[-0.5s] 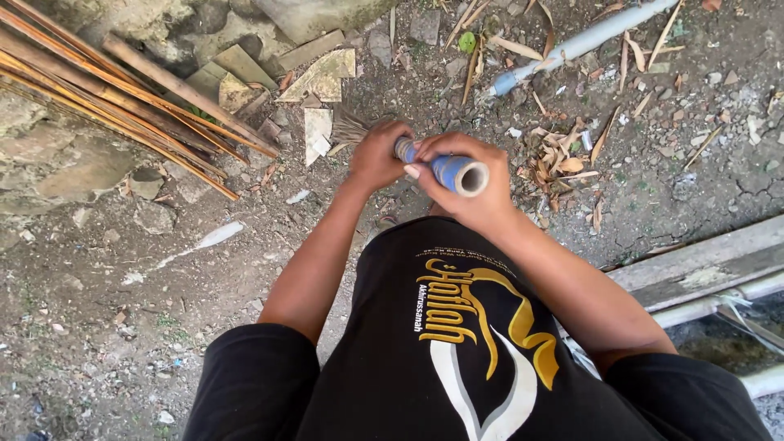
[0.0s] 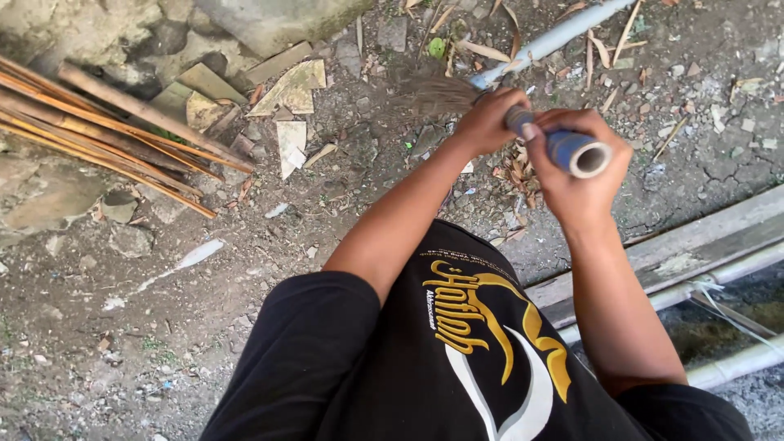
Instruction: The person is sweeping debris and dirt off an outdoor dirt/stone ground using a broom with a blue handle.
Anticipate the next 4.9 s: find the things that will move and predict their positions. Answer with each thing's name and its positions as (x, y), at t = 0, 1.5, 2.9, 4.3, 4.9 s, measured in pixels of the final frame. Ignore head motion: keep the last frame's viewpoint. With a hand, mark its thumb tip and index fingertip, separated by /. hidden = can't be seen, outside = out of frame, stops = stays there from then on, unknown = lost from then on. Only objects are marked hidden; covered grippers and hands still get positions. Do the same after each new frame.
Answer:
broom with blue handle: (517, 120) (501, 65) (534, 42) (705, 7) (781, 4)
left hand: (526, 132)/(522, 109) (500, 76)/(506, 61) (526, 63)/(535, 48) (662, 39)/(681, 11) (695, 45)/(732, 11)
right hand: (527, 132)/(545, 132) (512, 70)/(536, 63) (549, 52)/(573, 51) (741, 5)/outside outside

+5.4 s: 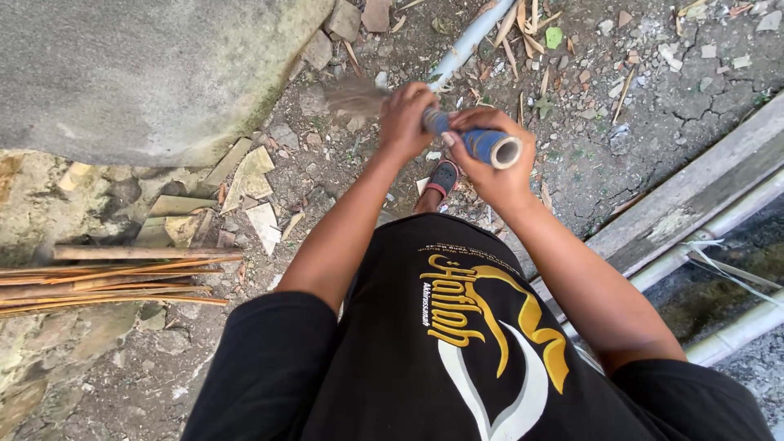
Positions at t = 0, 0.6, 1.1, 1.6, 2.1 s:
broom with blue handle: (435, 121) (518, 104) (439, 147) (553, 87) (594, 106)
left hand: (431, 129)/(432, 107) (524, 106)/(522, 84) (441, 160)/(430, 140) (552, 92)/(552, 78) (577, 115)/(592, 84)
right hand: (446, 142)/(461, 131) (504, 149)/(532, 144) (469, 139)/(484, 127) (569, 101)/(594, 104) (635, 145)/(678, 136)

